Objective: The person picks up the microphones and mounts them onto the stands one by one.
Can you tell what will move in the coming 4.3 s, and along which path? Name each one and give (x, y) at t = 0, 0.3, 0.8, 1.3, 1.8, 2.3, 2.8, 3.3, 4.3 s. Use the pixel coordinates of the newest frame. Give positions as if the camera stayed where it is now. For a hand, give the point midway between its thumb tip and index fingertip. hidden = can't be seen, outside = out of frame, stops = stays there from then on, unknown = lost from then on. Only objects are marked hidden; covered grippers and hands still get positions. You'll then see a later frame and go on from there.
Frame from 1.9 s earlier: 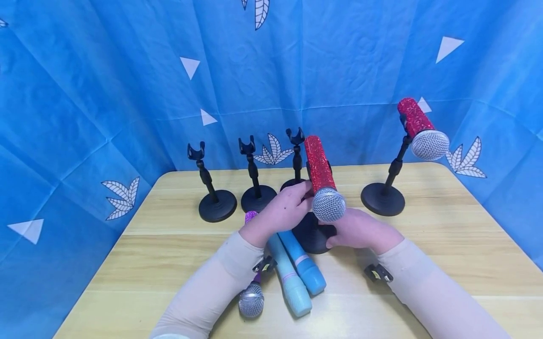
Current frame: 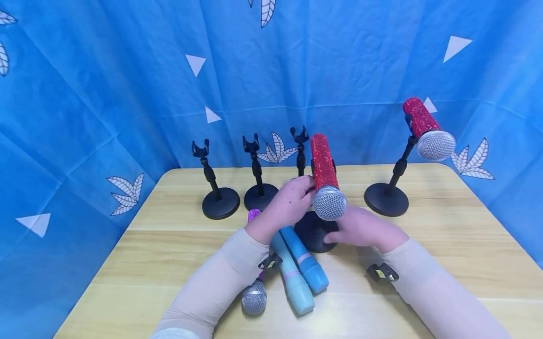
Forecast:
red glitter microphone: (325, 176) (326, 176) (326, 176) (328, 157) (330, 163) (329, 162) stops
left hand: (318, 188) (317, 189) (318, 188) (320, 174) (320, 178) stops
right hand: (319, 225) (321, 196) (320, 193) (314, 196) (312, 192) (318, 194) (316, 193) (316, 195) (315, 200)

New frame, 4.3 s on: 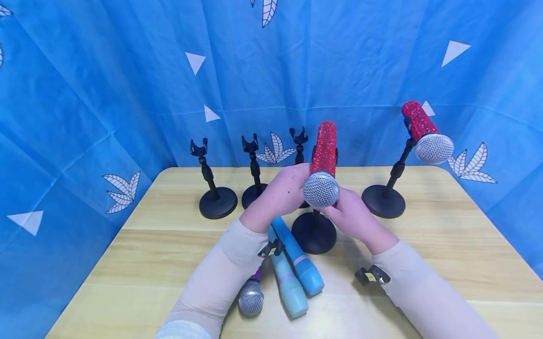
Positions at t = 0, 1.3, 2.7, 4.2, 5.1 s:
red glitter microphone: (323, 163) (325, 163) (327, 163) (360, 128) (363, 126)
black microphone stand: (316, 215) (314, 213) (321, 212) (347, 174) (350, 173)
left hand: (318, 180) (315, 179) (304, 250) (332, 214) (329, 210)
right hand: (312, 201) (314, 197) (322, 248) (343, 206) (342, 206)

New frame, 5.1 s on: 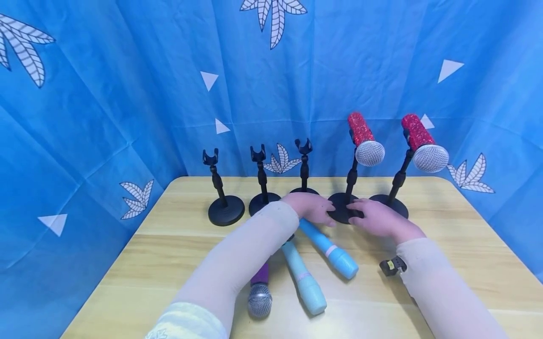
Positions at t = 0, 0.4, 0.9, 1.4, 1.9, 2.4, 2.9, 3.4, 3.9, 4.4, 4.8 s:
black microphone stand: (351, 180) (352, 180) (343, 169) stops
bright blue microphone: (327, 248) (327, 248) (327, 248) (314, 256) (329, 250) (337, 205) (335, 188) (336, 170) (319, 175) (318, 175) (317, 185)
black microphone stand: (305, 174) (305, 174) (305, 174) (306, 176) (304, 178) (304, 189) (303, 203) (304, 212) (308, 216) stops
left hand: (333, 218) (313, 206) (299, 178) (304, 168) (303, 173) (302, 188) (302, 203) (304, 214) (309, 215) stops
right hand: (346, 214) (340, 221) (318, 233) (306, 251) (320, 243) (328, 205) (323, 183) (316, 165) (302, 173) (298, 178) (297, 182)

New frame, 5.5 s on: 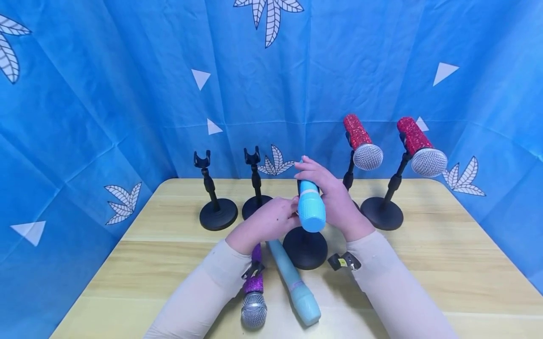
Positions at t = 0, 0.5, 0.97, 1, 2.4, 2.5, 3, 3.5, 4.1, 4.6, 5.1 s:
right hand: (292, 189) (292, 188) (291, 187) (291, 187) (307, 256) stops

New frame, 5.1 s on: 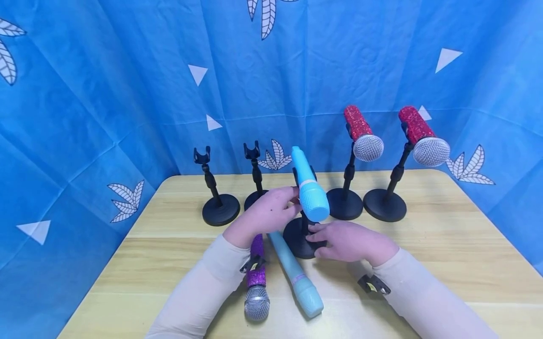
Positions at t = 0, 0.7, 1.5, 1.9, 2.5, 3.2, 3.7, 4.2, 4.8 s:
bright blue microphone: (308, 184) (309, 184) (308, 184) (307, 180) (308, 169) stops
black microphone stand: (305, 223) (304, 223) (304, 222) (304, 222) (304, 215) stops
left hand: (301, 204) (302, 203) (298, 199) (297, 194) (298, 184) stops
right hand: (309, 247) (307, 241) (302, 203) (305, 206) (300, 206) (300, 208) (298, 207) (298, 208) (304, 213)

